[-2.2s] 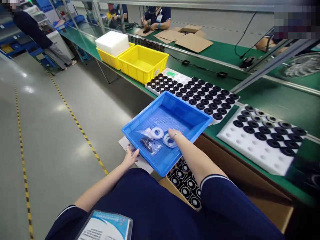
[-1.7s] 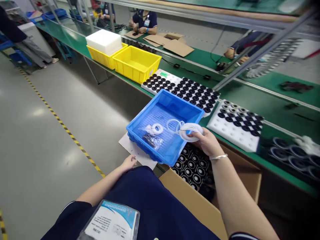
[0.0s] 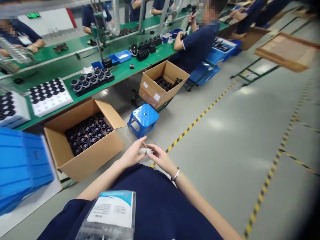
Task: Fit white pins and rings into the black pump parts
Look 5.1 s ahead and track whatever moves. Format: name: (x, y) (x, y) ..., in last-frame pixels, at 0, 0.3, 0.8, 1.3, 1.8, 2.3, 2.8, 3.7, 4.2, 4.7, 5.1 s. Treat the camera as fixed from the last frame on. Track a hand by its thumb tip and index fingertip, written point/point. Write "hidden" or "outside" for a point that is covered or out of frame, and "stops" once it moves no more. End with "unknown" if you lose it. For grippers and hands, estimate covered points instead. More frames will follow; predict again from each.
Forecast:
bundle of white rings: (145, 153) (153, 120) (156, 103) (154, 92) (129, 93) (125, 88) (131, 76) (121, 70) (121, 70) (119, 71) (121, 76)
black twist tie: (146, 151) (158, 116) hidden hidden hidden hidden hidden (117, 53) (119, 45) (118, 38) hidden
left hand: (146, 155)/(147, 139) (156, 119)/(155, 113) (161, 96)/(159, 96) (157, 83)/(154, 84) (134, 86)/(135, 88) (130, 81)/(131, 79) (137, 66)/(138, 66) (117, 55)/(118, 60) (120, 51)/(120, 56) (119, 55)/(118, 57) (118, 63)/(119, 62)
right hand: (149, 155)/(146, 146) (158, 117)/(158, 115) (162, 90)/(162, 94) (156, 77)/(157, 82) (132, 84)/(132, 85) (129, 77)/(126, 80) (134, 60)/(132, 64) (117, 46)/(118, 51) (120, 41)/(120, 45) (119, 35)/(117, 40) (137, 38)/(136, 38)

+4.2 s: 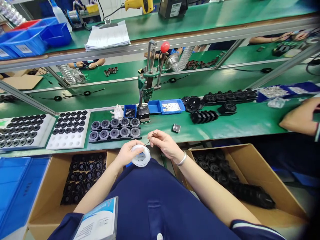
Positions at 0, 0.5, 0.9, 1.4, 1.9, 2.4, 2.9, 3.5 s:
bundle of white rings: (141, 155) (139, 150) (145, 139) (155, 107) stops
black twist tie: (147, 143) (149, 138) hidden hidden hidden (177, 132) (158, 139) (155, 149)
left hand: (144, 149)/(145, 147) (144, 146)/(144, 140) (146, 133)/(148, 129) (165, 102)/(162, 101) (177, 113)/(174, 120) (174, 128)/(173, 131) (157, 141)/(158, 151) (156, 154)/(155, 163)
right hand: (150, 139)/(150, 138) (150, 138)/(146, 138) (191, 149)/(188, 149) unknown

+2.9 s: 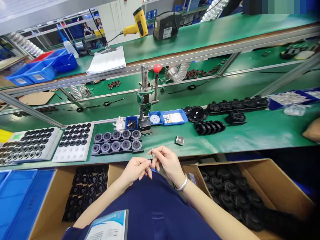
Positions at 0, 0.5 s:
black twist tie: (151, 158) (147, 170)
left hand: (151, 160)/(152, 170) (149, 175)/(149, 184)
right hand: (152, 149)/(152, 155) (149, 168)/(145, 161)

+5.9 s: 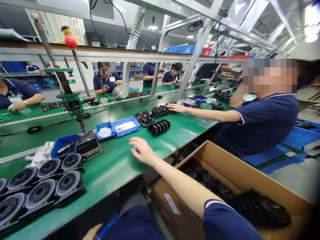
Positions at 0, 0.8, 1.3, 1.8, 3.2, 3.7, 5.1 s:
square metal plate: (135, 148) (140, 148) (136, 156) (129, 152) stops
small white pin: hidden hidden hidden hidden (132, 138) (128, 145) (124, 153)
right hand: (132, 149)/(130, 143) (150, 127)/(152, 124) (138, 125)/(137, 126) (130, 128)/(131, 126) (132, 134)/(134, 137) (130, 142)/(131, 144) (125, 153)/(125, 159)

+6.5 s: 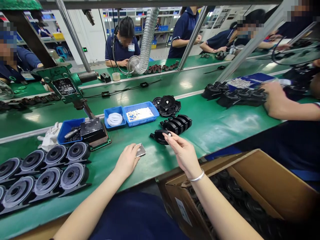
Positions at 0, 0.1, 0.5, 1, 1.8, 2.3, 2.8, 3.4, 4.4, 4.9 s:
small white pin: (170, 135) (168, 138) (163, 136) (141, 154) (142, 154) (139, 152) (148, 150) hidden hidden hidden
round black pump part: (161, 137) (157, 139) (143, 157) (138, 152) (138, 152) (136, 150) (147, 151) (136, 149) (171, 120) (182, 111)
left hand: (141, 157)/(142, 146) (143, 159)/(139, 141) (147, 160)/(144, 144) (142, 158)/(137, 143) (137, 160)/(140, 142) (138, 158)/(139, 141) (148, 156)/(139, 139) (135, 159)/(128, 138) (137, 156)/(135, 144) (137, 156)/(135, 144)
right hand: (170, 138)/(167, 139) (169, 141)/(166, 141) (160, 143)/(158, 147) (143, 158)/(143, 163) (145, 157)/(143, 160) (142, 154)/(141, 158) (156, 139)/(140, 143) (131, 159)/(128, 144) unknown

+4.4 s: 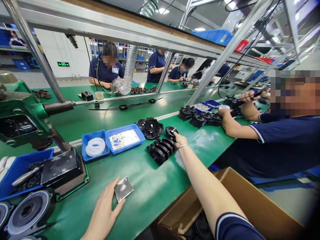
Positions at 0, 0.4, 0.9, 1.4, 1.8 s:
round black pump part: (156, 144) (164, 134) stops
round black pump part: (155, 153) (155, 153) (155, 153) (142, 167) (134, 172)
left hand: (121, 197)/(119, 179) (121, 197)/(119, 179) (121, 198)/(120, 180) (122, 198)/(120, 179) (127, 195)/(122, 174)

